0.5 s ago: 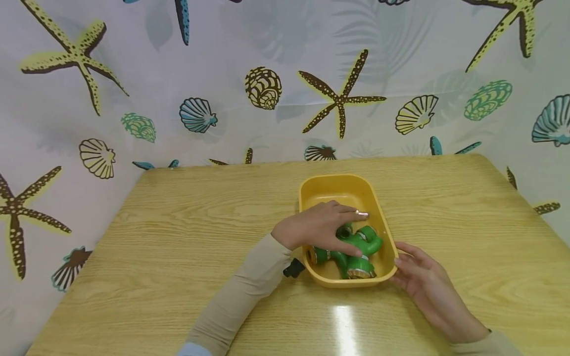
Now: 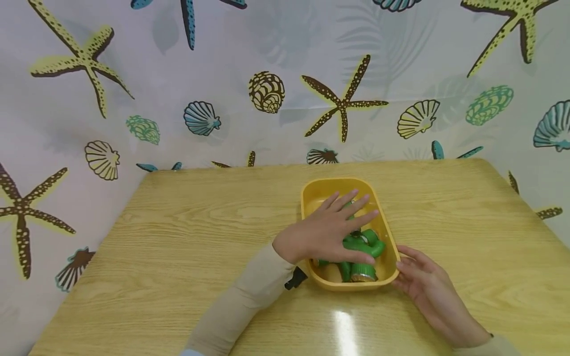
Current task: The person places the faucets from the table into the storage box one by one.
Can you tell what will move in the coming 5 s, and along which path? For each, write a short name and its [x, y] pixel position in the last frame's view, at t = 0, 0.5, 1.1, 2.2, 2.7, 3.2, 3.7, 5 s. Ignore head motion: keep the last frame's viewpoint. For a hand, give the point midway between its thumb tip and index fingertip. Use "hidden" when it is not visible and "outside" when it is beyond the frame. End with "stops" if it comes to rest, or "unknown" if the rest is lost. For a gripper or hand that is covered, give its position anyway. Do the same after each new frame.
yellow plastic storage box: [349, 233] [349, 233] [349, 233] [349, 233] [349, 233] [349, 233] [353, 233] [371, 225]
green faucet with silver nozzle: [349, 217] [349, 217] [349, 217] [349, 217] [349, 217] [349, 217] [347, 213] [365, 207]
left hand: [373, 234] [366, 247] [315, 241] [257, 248] unknown
right hand: [392, 251] [392, 251] [392, 251] [391, 250] [392, 250] [393, 252] [396, 251] [415, 242]

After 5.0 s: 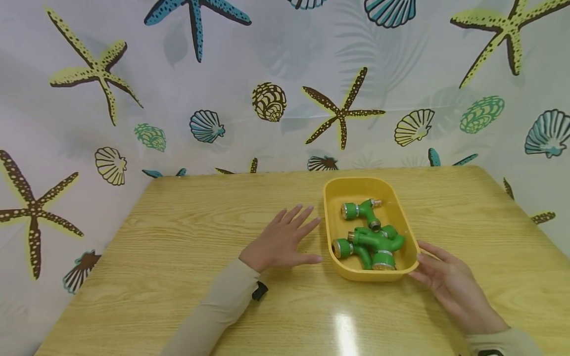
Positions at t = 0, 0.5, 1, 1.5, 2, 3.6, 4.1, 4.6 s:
yellow plastic storage box: [370, 228] [378, 225] [386, 222] [391, 218] [398, 214] [410, 195] [412, 194] hidden
green faucet with silver nozzle: [363, 210] [371, 207] [379, 205] [383, 202] [390, 197] [400, 183] [402, 180] hidden
right hand: [412, 244] [418, 242] [427, 238] [431, 232] [438, 228] [449, 205] [451, 202] unknown

